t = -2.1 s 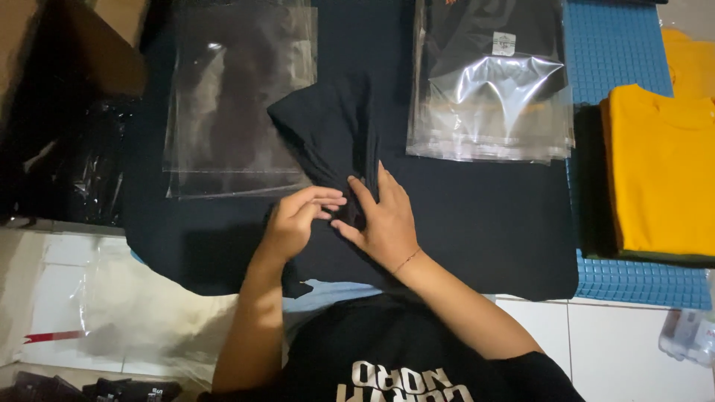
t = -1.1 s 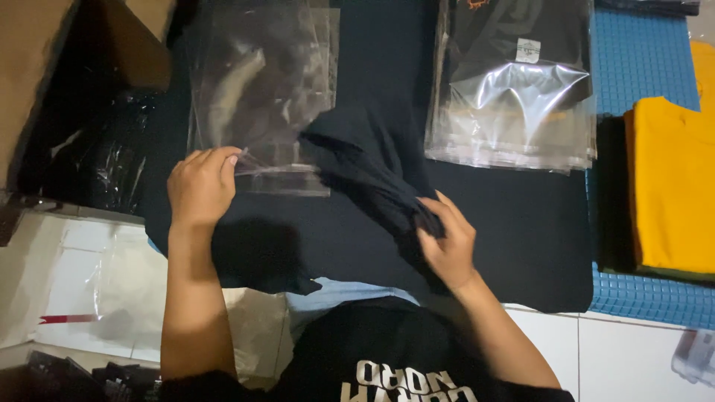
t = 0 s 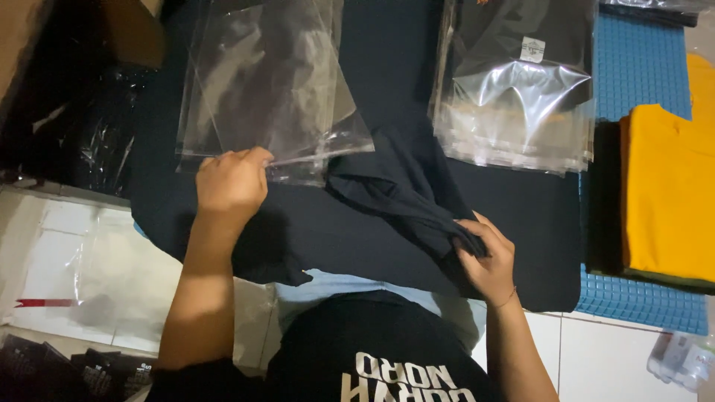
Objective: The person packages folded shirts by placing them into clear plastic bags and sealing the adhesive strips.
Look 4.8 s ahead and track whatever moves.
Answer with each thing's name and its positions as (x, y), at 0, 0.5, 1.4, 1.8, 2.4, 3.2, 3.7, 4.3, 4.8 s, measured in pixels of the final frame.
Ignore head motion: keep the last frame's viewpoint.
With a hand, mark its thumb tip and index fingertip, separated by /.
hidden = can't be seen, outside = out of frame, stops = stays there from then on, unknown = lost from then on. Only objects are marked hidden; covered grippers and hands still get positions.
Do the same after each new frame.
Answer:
folded black shirt: (402, 192) (402, 196) (379, 194) (364, 170) (316, 119) (289, 90) (288, 92) (281, 100) (278, 108)
clear plastic bag: (279, 87) (281, 78) (306, 84) (319, 91) (299, 100) (287, 90) (288, 90) (291, 102) (283, 111)
left hand: (265, 165)/(266, 162) (286, 158)/(251, 127) (294, 160)/(301, 137) (329, 183)/(337, 153) (320, 193)/(316, 159) (305, 188)/(296, 159) (315, 189)/(296, 159) (266, 224)/(253, 174) (293, 188)/(261, 156)
right hand: (457, 235)/(456, 224) (457, 246)/(457, 234) (432, 234)/(434, 222) (406, 224)/(402, 209) (363, 179)/(354, 150) (321, 166)/(323, 120) (321, 173)/(312, 143) (290, 170)/(270, 143) (303, 170)/(293, 112)

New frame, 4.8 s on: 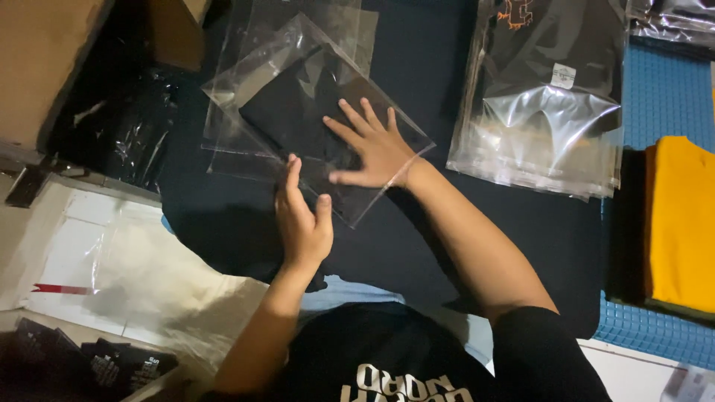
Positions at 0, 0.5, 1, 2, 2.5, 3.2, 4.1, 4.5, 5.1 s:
folded black shirt: (313, 117) (314, 111) (320, 116) (356, 133) (360, 121) (373, 108) (381, 107) (379, 132) (381, 143)
clear plastic bag: (318, 121) (317, 117) (324, 116) (358, 128) (360, 126) (372, 117) (379, 121) (382, 144) (382, 164)
left hand: (324, 195)/(296, 162) (351, 199)/(315, 171) (357, 220)/(354, 187) (382, 229)/(378, 194) (368, 216)/(367, 187) (378, 188)/(380, 156) (328, 201)/(324, 171) (349, 234)/(345, 210) (367, 123)/(363, 83)
right hand: (332, 178)/(326, 122) (351, 190)/(354, 135) (420, 166)/(410, 155) (395, 210)/(393, 209) (394, 213)/(393, 208) (398, 209)/(396, 208) (397, 220)/(387, 185) (433, 235)/(414, 213) (390, 132)/(393, 94)

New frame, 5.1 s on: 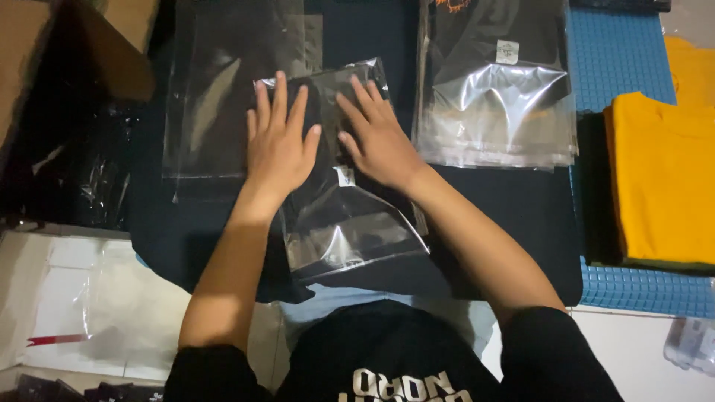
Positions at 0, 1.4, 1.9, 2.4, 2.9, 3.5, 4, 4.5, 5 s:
left hand: (317, 130)/(306, 91) (306, 155)/(304, 149) (316, 265)/(331, 238) (350, 260)/(352, 225) (284, 265)/(292, 209) (284, 260)/(298, 214) (283, 258)/(299, 218) (283, 258)/(302, 219) (324, 241)/(317, 209)
right hand: (342, 135)/(338, 97) (356, 170)/(367, 172) (436, 233)/(432, 232) (376, 251)/(365, 223) (361, 211)/(346, 191) (350, 212)/(345, 203) (337, 237)/(325, 219) (334, 240)/(325, 210) (341, 273)/(338, 219)

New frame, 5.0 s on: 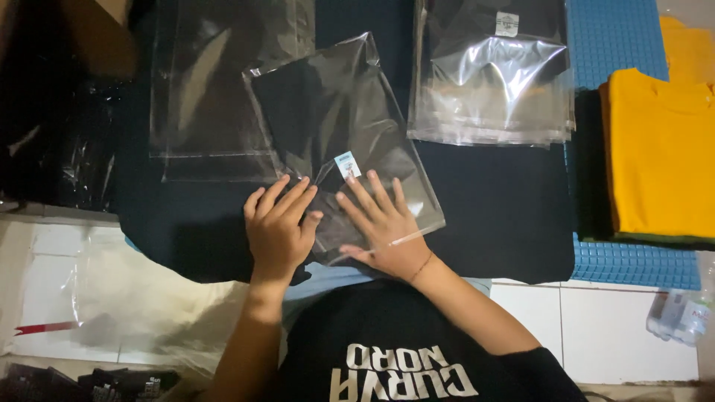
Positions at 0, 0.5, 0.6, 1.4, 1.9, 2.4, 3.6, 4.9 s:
folded black shirt: (332, 128) (331, 130) (332, 129) (407, 33) outside outside outside outside
clear plastic bag: (343, 147) (340, 149) (340, 149) (407, 66) (504, 19) (486, 17) (474, 28) (516, 25)
left hand: (323, 219)/(315, 188) (293, 195)/(275, 176) (300, 195)/(276, 170) (356, 111)/(364, 86) (440, 18)/outside (436, 14)/outside (431, 24)/outside outside
right hand: (340, 252)/(336, 198) (430, 223)/(426, 213) (417, 188)/(429, 176) (483, 103)/(500, 86) (576, 30)/(589, 19) outside outside (697, 194)/(710, 162)

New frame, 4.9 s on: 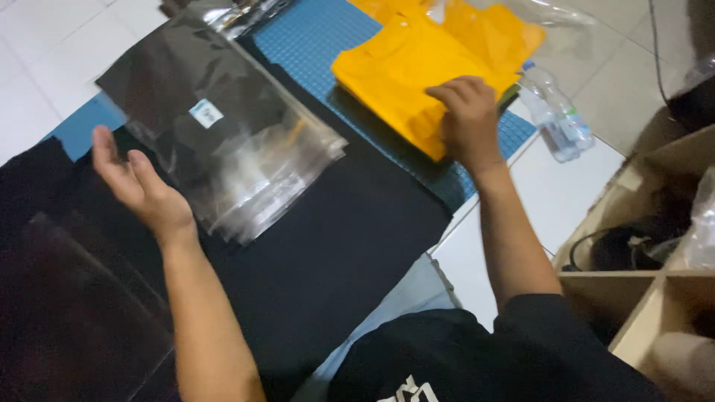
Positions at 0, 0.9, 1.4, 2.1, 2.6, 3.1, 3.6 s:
folded yellow shirt: (416, 80) (415, 92) (401, 140) (409, 152) (289, 303) (210, 300) (199, 308)
left hand: (136, 151)/(98, 133) (391, 203)/(391, 175) (396, 196)/(385, 176) (382, 213)/(362, 195) (227, 339)/(208, 293) (135, 309)/(116, 285) (220, 369)/(207, 387)
right hand: (446, 109)/(424, 91) (447, 137)/(444, 118) (411, 126)/(409, 117) (427, 119)/(414, 69) (352, 302)/(318, 289) (277, 338)/(262, 322) (251, 278)/(260, 259)

